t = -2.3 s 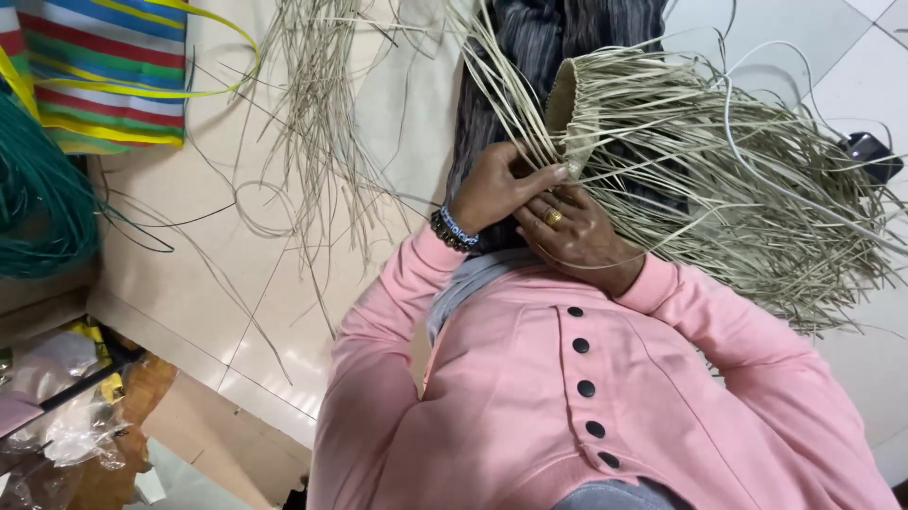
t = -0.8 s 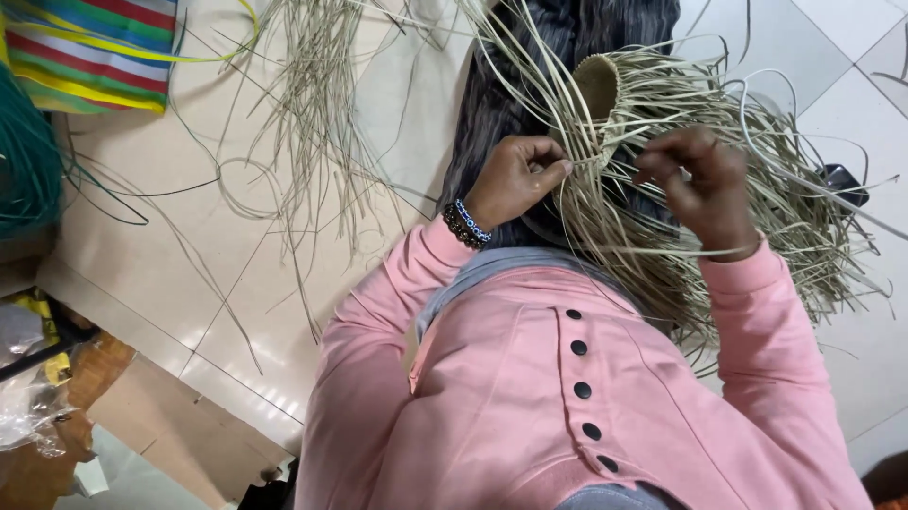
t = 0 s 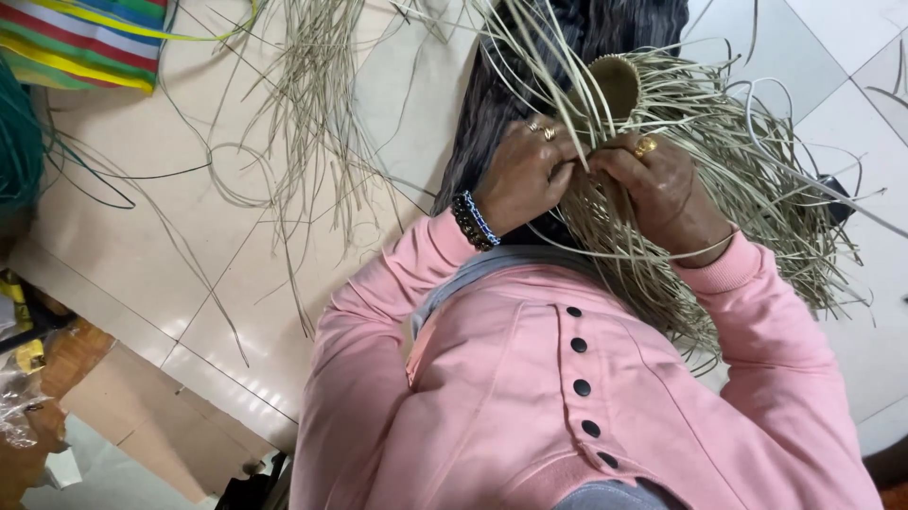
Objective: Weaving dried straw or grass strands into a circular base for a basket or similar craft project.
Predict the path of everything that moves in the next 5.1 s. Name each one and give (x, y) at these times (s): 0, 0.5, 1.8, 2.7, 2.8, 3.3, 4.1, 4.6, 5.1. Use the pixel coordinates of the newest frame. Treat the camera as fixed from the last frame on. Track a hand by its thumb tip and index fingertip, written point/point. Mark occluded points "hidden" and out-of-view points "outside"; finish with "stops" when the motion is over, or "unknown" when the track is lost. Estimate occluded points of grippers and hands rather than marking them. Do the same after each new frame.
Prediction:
left hand: (578, 159)/(571, 159) (554, 171)/(557, 160) (575, 162)/(578, 164) (578, 166)/(581, 141) (576, 168)/(583, 152) (569, 161)/(593, 143) (580, 176)/(598, 154) (573, 167)/(595, 145) (579, 156)/(582, 144)
right hand: (598, 166)/(594, 161) (594, 172)/(592, 163) (599, 178)/(589, 171) (606, 165)/(591, 161) (596, 156)/(592, 148) (603, 159)/(593, 156) (608, 150)/(603, 145) (618, 160)/(606, 153) (596, 149)/(593, 116)

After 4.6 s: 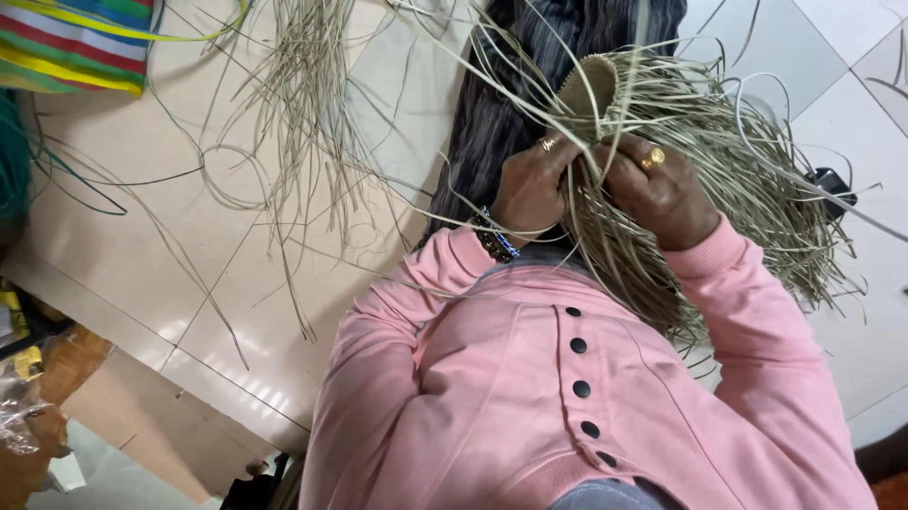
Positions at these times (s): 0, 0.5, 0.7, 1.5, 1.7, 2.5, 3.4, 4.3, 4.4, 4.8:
left hand: (569, 167)/(590, 145) (575, 155)/(578, 143) (575, 173)/(576, 149) (581, 169)/(584, 156) (581, 141)/(586, 148) (577, 124)/(581, 105) (416, 42)/(425, 41) (578, 153)/(585, 143) (578, 154)/(583, 140) (589, 159)/(575, 169)
right hand: (614, 159)/(601, 153) (592, 149)/(589, 116) (603, 149)/(586, 117) (593, 179)/(594, 173) (600, 223)/(593, 204) (604, 261)/(613, 232) (740, 274)/(783, 290) (600, 151)/(593, 131) (599, 151)/(594, 131) (657, 129)/(670, 123)

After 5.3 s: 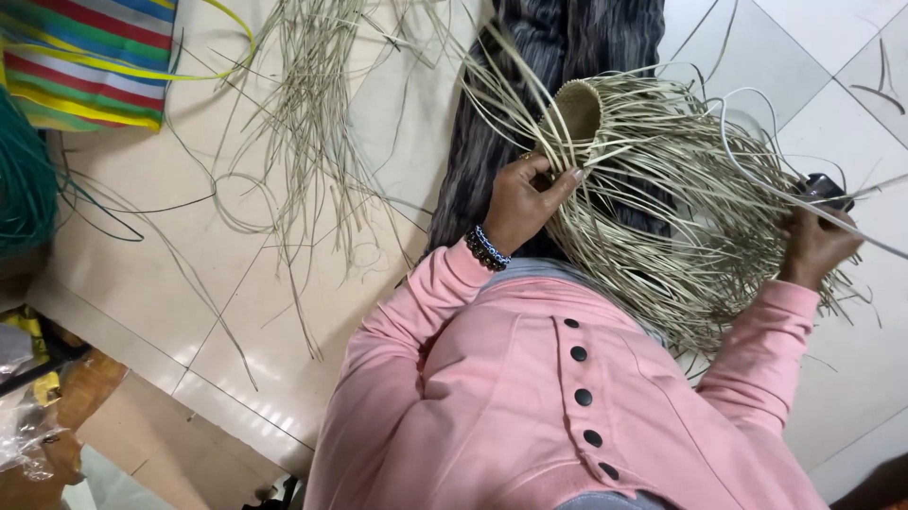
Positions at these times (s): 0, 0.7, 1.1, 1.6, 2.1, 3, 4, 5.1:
partly woven straw basket with long loose strands: (623, 139) (636, 143) (648, 150) (655, 149) (638, 142) (638, 137) (637, 140) (630, 140)
left hand: (578, 178)/(570, 177) (606, 185)/(582, 191) (579, 199)/(590, 189) (626, 175)/(588, 202) (583, 167)/(584, 177) (578, 171)/(592, 169) (582, 184)/(590, 179) (587, 182)/(596, 178)
right hand: (804, 202)/(802, 204) (608, 167)/(621, 172) (516, 245)/(521, 234) (423, 349)/(406, 324) (636, 186)/(639, 169) (595, 192)/(595, 184) (600, 193)/(598, 187) (604, 189)/(605, 194)

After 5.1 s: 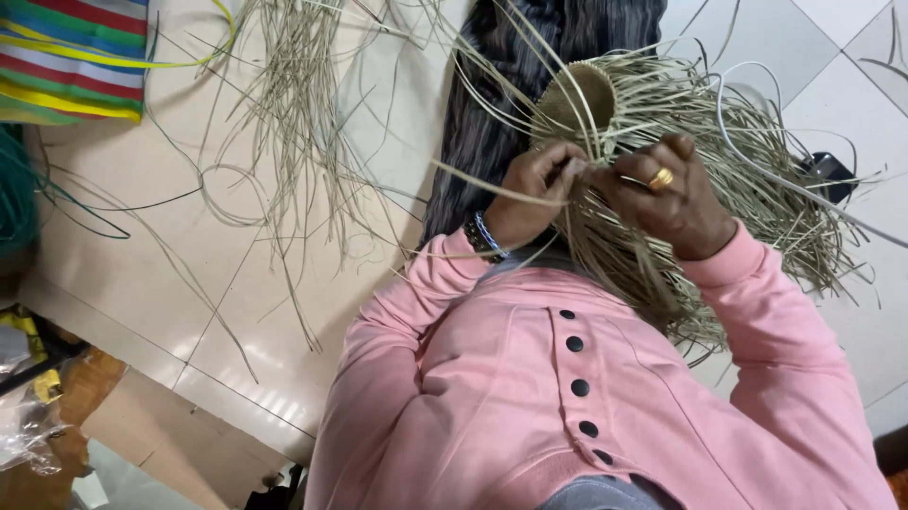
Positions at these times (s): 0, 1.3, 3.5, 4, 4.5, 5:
left hand: (581, 167)/(591, 163) (567, 166)/(590, 148) (580, 152)/(595, 147) (587, 156)/(593, 150) (580, 167)/(588, 156) (569, 163)/(569, 174)
right hand: (598, 174)/(600, 179) (602, 185)/(598, 184) (858, 262)/(845, 264) (635, 173)/(640, 147) (577, 219)/(587, 215) (504, 227)/(513, 229)

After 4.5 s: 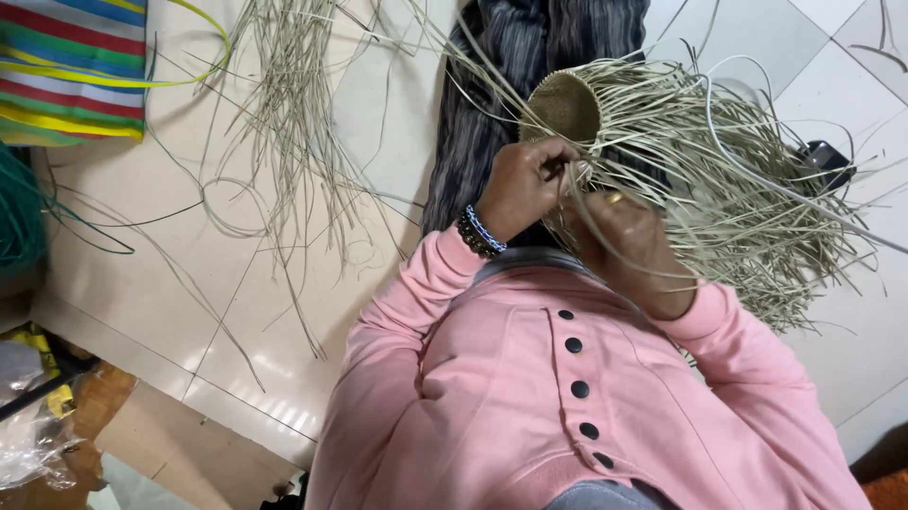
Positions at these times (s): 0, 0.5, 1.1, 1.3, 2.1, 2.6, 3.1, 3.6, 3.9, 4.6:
partly woven straw basket with long loose strands: (617, 127) (608, 130) (602, 122) (601, 119) (595, 116) stops
left hand: (570, 169)/(578, 158) (559, 165)/(559, 176) (535, 160)/(540, 165) (541, 153)/(547, 162) (539, 160)/(551, 156) (545, 162)/(545, 172) (543, 166)/(547, 172) (555, 178)/(566, 155) (542, 167)/(558, 154) (548, 161)/(559, 146)
right hand: (569, 220)/(578, 217) (498, 230)/(506, 233) (485, 260)/(491, 242) (520, 257)/(525, 247) (560, 173)/(552, 165) (560, 182)/(553, 188) (561, 179)/(564, 174) (567, 158)/(557, 154) (567, 164)/(563, 156) (567, 147)/(567, 139)

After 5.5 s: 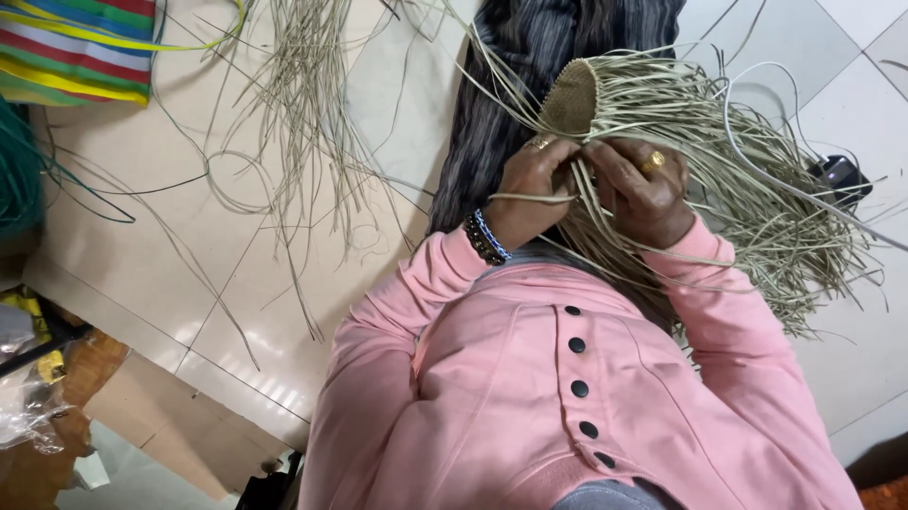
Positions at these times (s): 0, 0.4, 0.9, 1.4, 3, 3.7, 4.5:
left hand: (571, 170)/(579, 151) (559, 168)/(576, 154) (557, 151)/(570, 141) (566, 150)/(574, 144) (587, 158)/(584, 161) (595, 160)/(589, 154) (576, 135)/(562, 135)
right hand: (598, 157)/(588, 149) (585, 152)/(583, 143) (585, 182)/(582, 174) (550, 202)/(560, 180) outside/(878, 285) (597, 154)/(588, 147) (605, 162)/(604, 160)

